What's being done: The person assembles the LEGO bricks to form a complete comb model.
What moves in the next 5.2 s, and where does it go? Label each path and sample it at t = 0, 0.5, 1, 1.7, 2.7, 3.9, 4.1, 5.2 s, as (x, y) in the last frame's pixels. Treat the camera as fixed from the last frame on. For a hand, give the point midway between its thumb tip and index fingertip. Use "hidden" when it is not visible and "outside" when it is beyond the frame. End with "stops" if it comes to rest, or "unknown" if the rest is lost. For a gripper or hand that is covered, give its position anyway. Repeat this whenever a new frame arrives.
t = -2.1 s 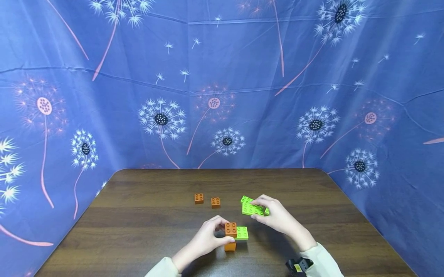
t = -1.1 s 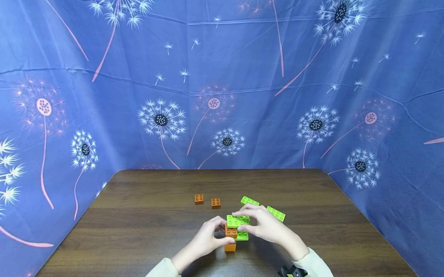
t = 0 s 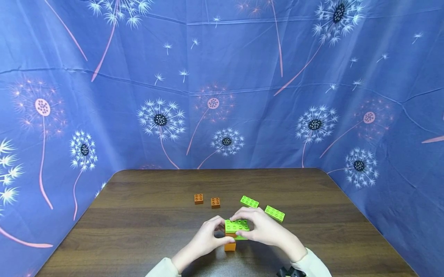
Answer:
left hand: (236, 237) (236, 237) (236, 237) (237, 237) (236, 239) (236, 237) (235, 238) (205, 198)

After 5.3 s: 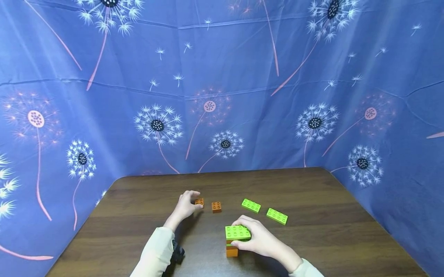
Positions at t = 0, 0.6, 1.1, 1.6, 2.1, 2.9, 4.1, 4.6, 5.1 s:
orange square LEGO brick: (199, 203) (198, 202) (199, 203) (200, 200) (206, 198) (215, 203) (227, 221) (228, 223) (229, 224)
left hand: (204, 202) (204, 204) (204, 205) (205, 203) (211, 201) (222, 206) (234, 223) (236, 226) (236, 227)

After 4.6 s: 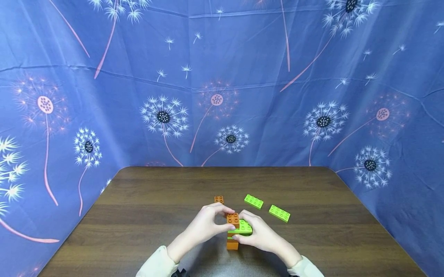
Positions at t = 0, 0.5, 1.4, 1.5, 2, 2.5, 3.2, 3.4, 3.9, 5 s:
right hand: (237, 233) (237, 233) (237, 234) (237, 234) (237, 234) (237, 234) (238, 235) (239, 236) (240, 234) (270, 213)

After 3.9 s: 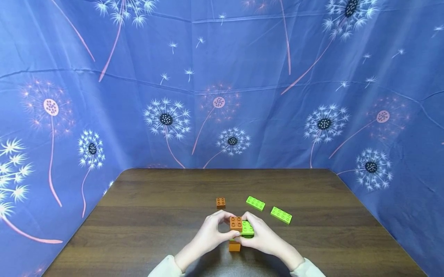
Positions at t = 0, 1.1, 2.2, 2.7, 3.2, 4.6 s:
lime green flat LEGO plate: (281, 215) (281, 215) (280, 214) (280, 213) (280, 214) (278, 206)
right hand: (242, 235) (272, 214) (286, 213) (285, 217) (287, 219) (284, 208)

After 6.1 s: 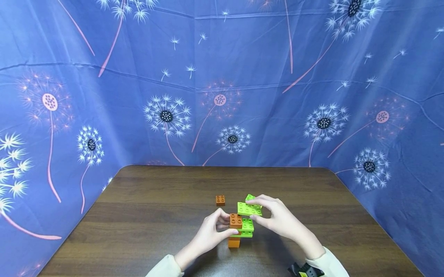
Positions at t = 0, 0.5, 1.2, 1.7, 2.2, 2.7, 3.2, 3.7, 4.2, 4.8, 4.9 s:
lime green flat LEGO plate: (250, 209) (245, 214) (243, 217) stops
right hand: (252, 212) (247, 218) (245, 222) (241, 221) stops

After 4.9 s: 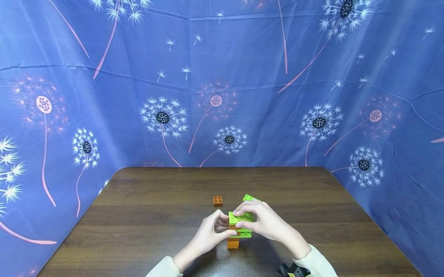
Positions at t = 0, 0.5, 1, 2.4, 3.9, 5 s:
left hand: (237, 229) (237, 229) (237, 229) (238, 230) (224, 212) (218, 201)
right hand: (239, 224) (239, 224) (239, 224) (248, 223) stops

